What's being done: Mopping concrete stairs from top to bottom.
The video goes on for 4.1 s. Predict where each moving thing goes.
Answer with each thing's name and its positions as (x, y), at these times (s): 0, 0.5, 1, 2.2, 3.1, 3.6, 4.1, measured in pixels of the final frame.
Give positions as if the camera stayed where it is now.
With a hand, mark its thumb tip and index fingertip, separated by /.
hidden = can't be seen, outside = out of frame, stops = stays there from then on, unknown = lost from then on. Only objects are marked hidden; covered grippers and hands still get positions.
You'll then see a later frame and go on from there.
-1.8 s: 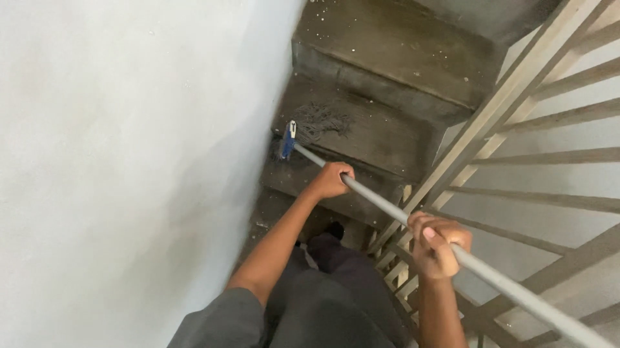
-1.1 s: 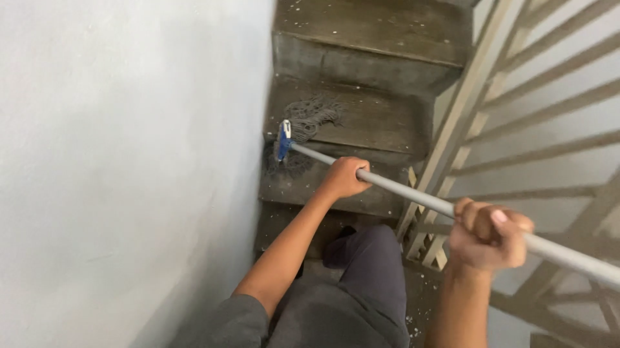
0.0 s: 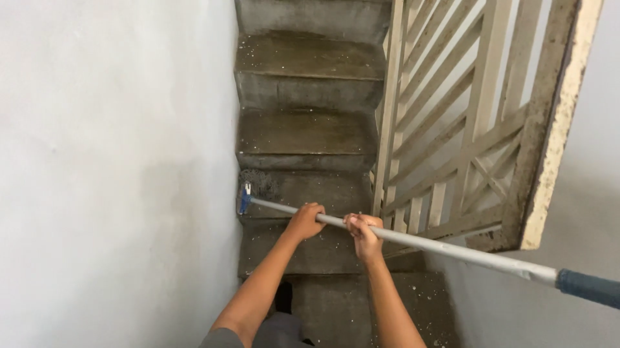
left hand: (325, 222)/(321, 216) (328, 221)/(323, 210) (319, 217)/(311, 220) (370, 182)/(372, 177) (395, 212)/(393, 213) (391, 215)/(391, 212) (335, 202)/(336, 199)
right hand: (353, 220)/(363, 235) (374, 221)/(382, 237) (376, 220)/(384, 238) (503, 182)/(498, 205) (445, 216)/(451, 230) (452, 219)/(459, 235) (394, 205)/(405, 218)

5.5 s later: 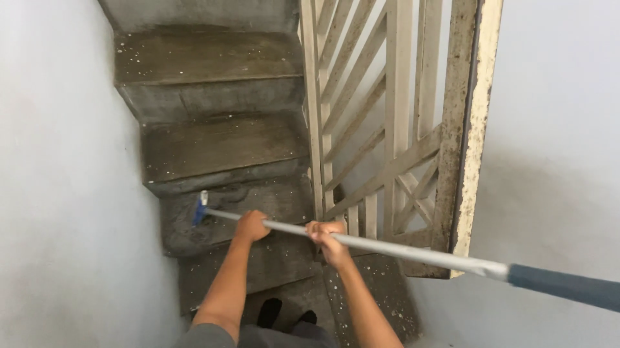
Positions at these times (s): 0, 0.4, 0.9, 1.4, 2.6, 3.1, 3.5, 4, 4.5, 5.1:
left hand: (267, 228)/(266, 218) (279, 224)/(281, 217) (343, 215)/(340, 217) (327, 225)/(328, 221) (254, 307)/(245, 302) (272, 278)/(262, 290) (292, 282)/(286, 288) (355, 281)/(347, 286) (313, 282)/(313, 275) (281, 280)/(279, 277)
right hand: (315, 235)/(331, 240) (327, 232)/(337, 244) (378, 233)/(393, 244) (374, 240)/(391, 248) (256, 311)/(271, 319) (302, 296)/(312, 313) (309, 302)/(320, 312) (358, 308)/(373, 318) (332, 308)/(349, 311) (303, 303)/(314, 305)

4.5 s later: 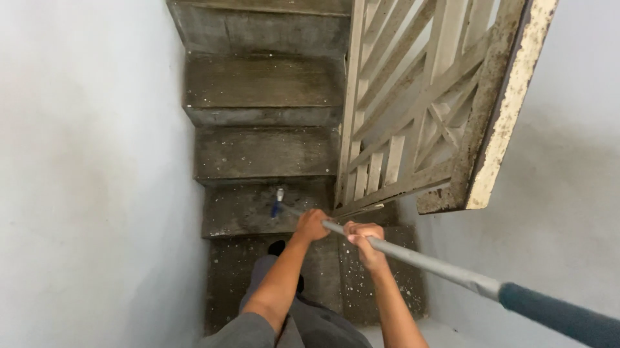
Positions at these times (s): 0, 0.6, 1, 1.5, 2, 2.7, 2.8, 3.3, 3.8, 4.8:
left hand: (329, 227)/(330, 221) (299, 220)/(297, 217) (346, 226)/(344, 224) (345, 233)/(342, 232) (278, 251)/(279, 248) (265, 284)/(263, 286) (266, 284)/(261, 285) (285, 274)/(279, 279) (284, 275)/(280, 280) (321, 308)/(316, 311)
right hand: (350, 237)/(366, 244) (322, 230)/(332, 235) (358, 243)/(366, 250) (355, 250)/(368, 257) (291, 278)/(306, 279) (273, 313)/(288, 308) (269, 310)/(286, 307) (280, 321)/(291, 303) (282, 312)/(293, 300) (330, 325)/(348, 318)

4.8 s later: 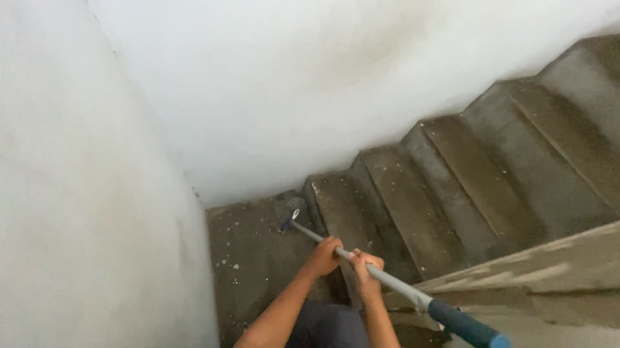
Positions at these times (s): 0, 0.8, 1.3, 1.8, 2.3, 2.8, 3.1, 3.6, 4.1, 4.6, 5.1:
left hand: (341, 255)/(338, 250) outside outside outside (397, 322)/(389, 315) (442, 342)/(425, 336) (426, 346)/outside (358, 335)/(349, 345) (315, 288)/(308, 289) (344, 294)/(332, 297) (357, 326)/(350, 329)
right hand: (353, 255)/(362, 272) outside outside outside outside outside outside outside outside outside outside

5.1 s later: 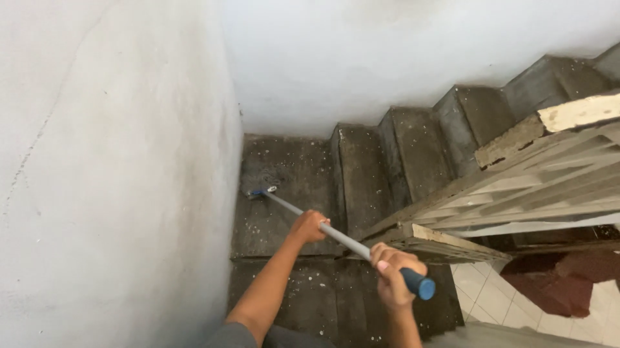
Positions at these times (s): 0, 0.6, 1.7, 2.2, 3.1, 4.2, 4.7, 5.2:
left hand: (330, 224)/(324, 226) (340, 244)/(327, 244) (336, 262)/(330, 264) (373, 285)/(359, 296) (326, 232)/(320, 225) (339, 265)/(335, 264) (304, 221)/(313, 205) (368, 268)/(357, 261)
right hand: (384, 265)/(390, 277) (396, 305)/(411, 318) (407, 347)/outside outside (340, 291)/(346, 308) (368, 336)/outside (307, 253)/(302, 264) (441, 323)/outside

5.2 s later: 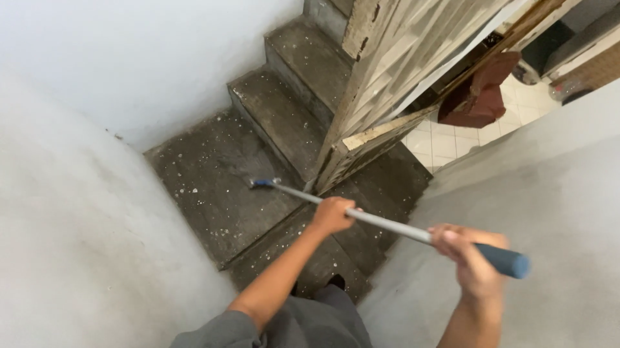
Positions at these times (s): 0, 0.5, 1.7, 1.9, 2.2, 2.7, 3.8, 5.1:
left hand: (360, 213)/(348, 214) (339, 229)/(339, 230) (397, 233)/(385, 241) (388, 236)/(377, 243) (375, 221)/(369, 228) (319, 198)/(318, 192) (368, 223)/(367, 221) (295, 233)/(287, 235)
right hand: (454, 236)/(461, 261) (433, 283)/(443, 297) (539, 263)/(545, 294) (523, 273)/(527, 302) (479, 272)/(482, 289) (388, 245)/(386, 257) (509, 245)/(509, 264) (320, 216)/(338, 223)

